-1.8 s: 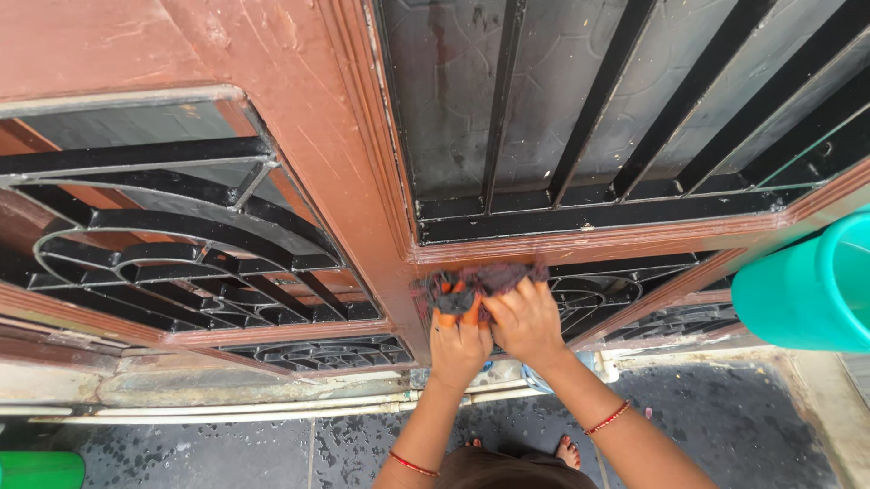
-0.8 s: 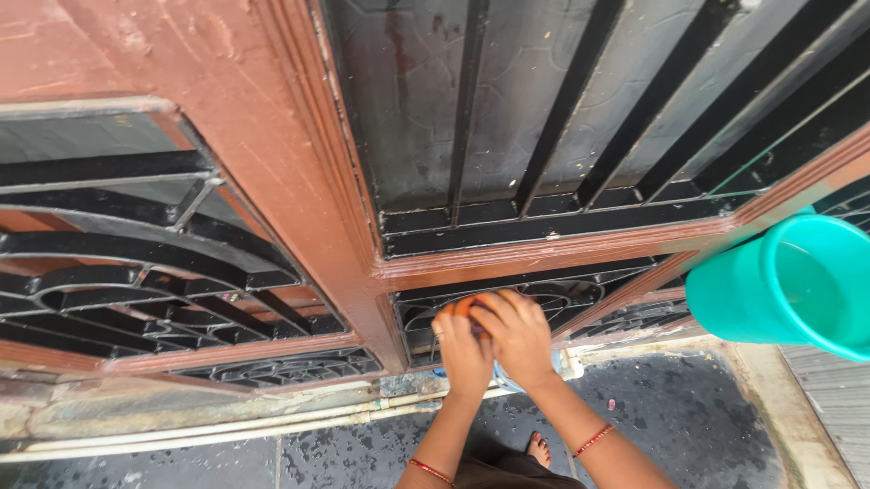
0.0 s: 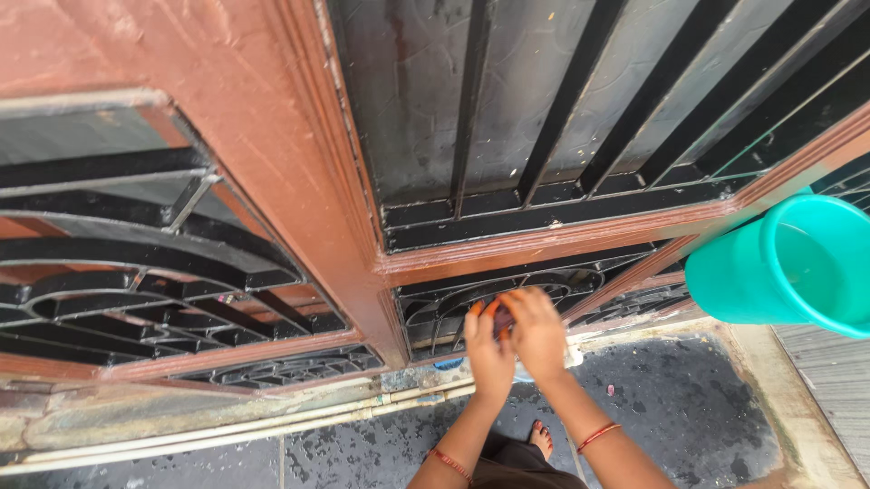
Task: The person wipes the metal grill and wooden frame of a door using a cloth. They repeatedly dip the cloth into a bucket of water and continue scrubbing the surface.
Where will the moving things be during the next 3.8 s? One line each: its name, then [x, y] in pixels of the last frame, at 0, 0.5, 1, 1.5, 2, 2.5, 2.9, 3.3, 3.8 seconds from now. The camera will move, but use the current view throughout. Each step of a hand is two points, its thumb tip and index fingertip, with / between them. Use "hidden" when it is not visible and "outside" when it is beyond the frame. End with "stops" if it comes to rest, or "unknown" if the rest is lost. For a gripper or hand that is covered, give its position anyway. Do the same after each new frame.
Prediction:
dark purple-grey cloth: [500, 318] [525, 307] [572, 301] [579, 299] [617, 283] [576, 290] [509, 311] [505, 315] [500, 314]
left hand: [504, 328]/[498, 302] [525, 333]/[523, 311] [560, 319]/[565, 301] [576, 313]/[580, 301] [621, 306]/[628, 288] [577, 322]/[581, 310] [506, 330]/[508, 315] [498, 329]/[495, 310] [497, 339]/[492, 319]
right hand: [519, 319]/[506, 295] [550, 320]/[533, 299] [586, 308]/[582, 283] [574, 306]/[580, 283] [599, 298]/[612, 280] [561, 315]/[576, 297] [512, 330]/[513, 306] [512, 323]/[510, 303] [518, 335]/[505, 315]

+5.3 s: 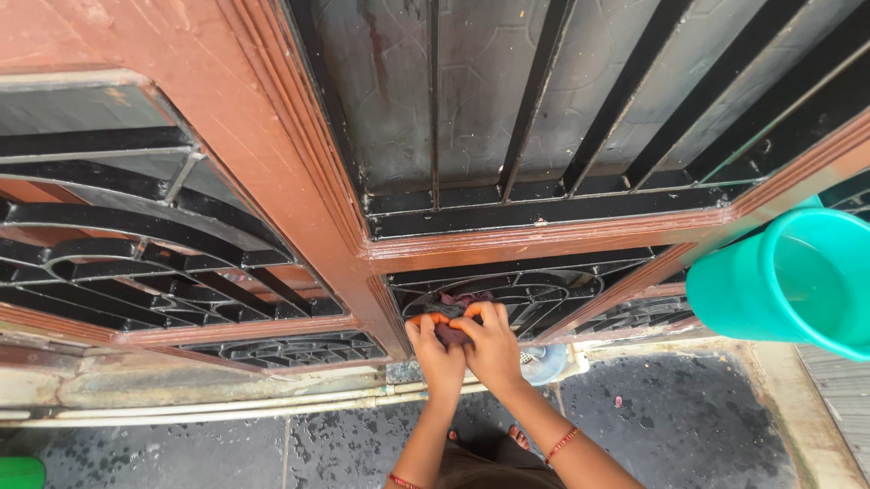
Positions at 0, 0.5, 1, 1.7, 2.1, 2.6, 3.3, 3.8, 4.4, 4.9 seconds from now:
dark purple-grey cloth: [453, 315] [443, 231] [454, 228] [515, 248] [490, 245] [615, 249] [499, 249] [483, 238] [711, 266] [734, 283]
left hand: [448, 340]/[445, 319] [444, 288]/[437, 251] [461, 271]/[446, 220] [516, 274]/[495, 223] [490, 272]/[471, 226] [606, 268]/[589, 216] [489, 272]/[481, 222] [479, 276]/[467, 224] [700, 313]/[710, 259] [713, 322]/[697, 330]
right hand: [468, 342]/[454, 325] [454, 277]/[456, 255] [481, 272]/[470, 227] [514, 257]/[518, 226] [495, 262]/[494, 225] [610, 259]/[619, 221] [493, 260]/[499, 227] [481, 263]/[487, 234] [730, 302]/[732, 272] [752, 339]/[736, 315]

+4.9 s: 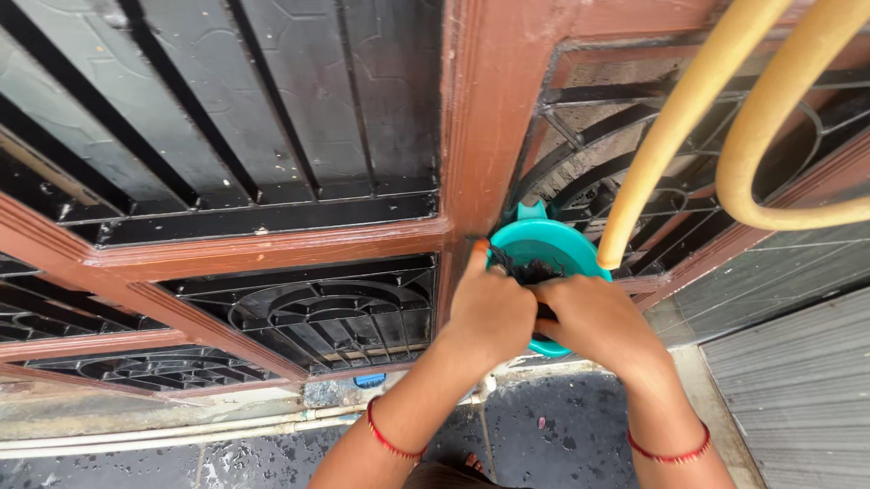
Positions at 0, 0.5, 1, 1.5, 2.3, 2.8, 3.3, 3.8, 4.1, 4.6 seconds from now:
dark purple-grey cloth: [527, 276] [542, 308] [532, 307] [567, 252] [552, 263] hidden hidden hidden [495, 235] [244, 224]
left hand: [514, 315]/[505, 323] [523, 295]/[513, 292] [509, 293]/[525, 243] [575, 280]/[548, 191] [577, 250]/[557, 251] [590, 268]/[574, 266] [614, 274]/[606, 266] [608, 281]/[607, 263] [484, 270]/[484, 235] [241, 268]/[227, 239]
right hand: [532, 328]/[525, 306] [551, 294]/[538, 276] [551, 314]/[539, 301] [578, 252]/[560, 217] [582, 242]/[556, 247] [573, 244]/[573, 250] [602, 244]/[579, 243] [607, 233]/[579, 232] [535, 207]/[503, 194] [233, 270]/[206, 230]

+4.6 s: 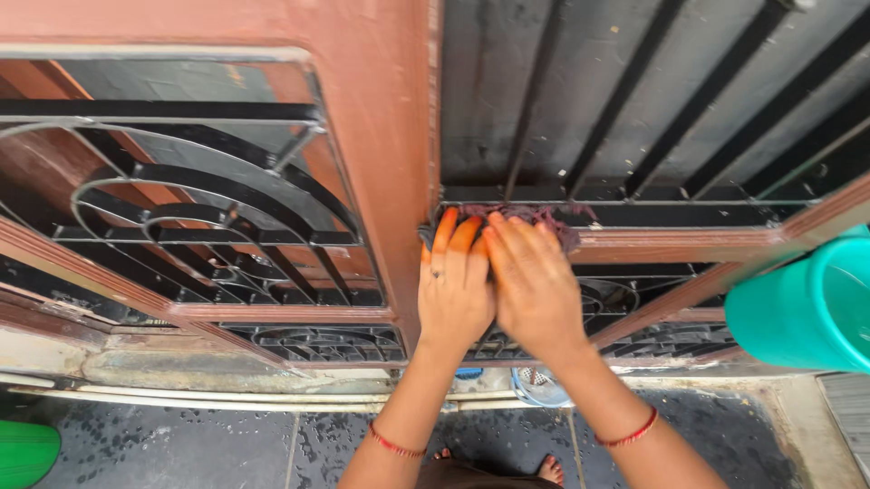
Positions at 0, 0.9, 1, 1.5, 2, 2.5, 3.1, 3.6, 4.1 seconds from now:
dark purple-grey cloth: [514, 223] [524, 228] [558, 238] [529, 230] [501, 222] [472, 215] [729, 281] [613, 265] [465, 312]
left hand: [488, 265]/[486, 235] [527, 272]/[514, 216] [556, 269]/[544, 215] [730, 279]/[739, 221] [582, 268]/[574, 213] [475, 272]/[452, 227] [712, 281]/[715, 220] [604, 326]/[607, 268] [465, 331]/[458, 304]
right hand: [501, 269]/[491, 228] [521, 249]/[528, 217] [550, 248]/[556, 218] [732, 257]/[744, 229] [571, 245]/[586, 217] [465, 257]/[466, 217] [716, 256]/[735, 226] [633, 305]/[612, 259] [470, 333]/[467, 298]

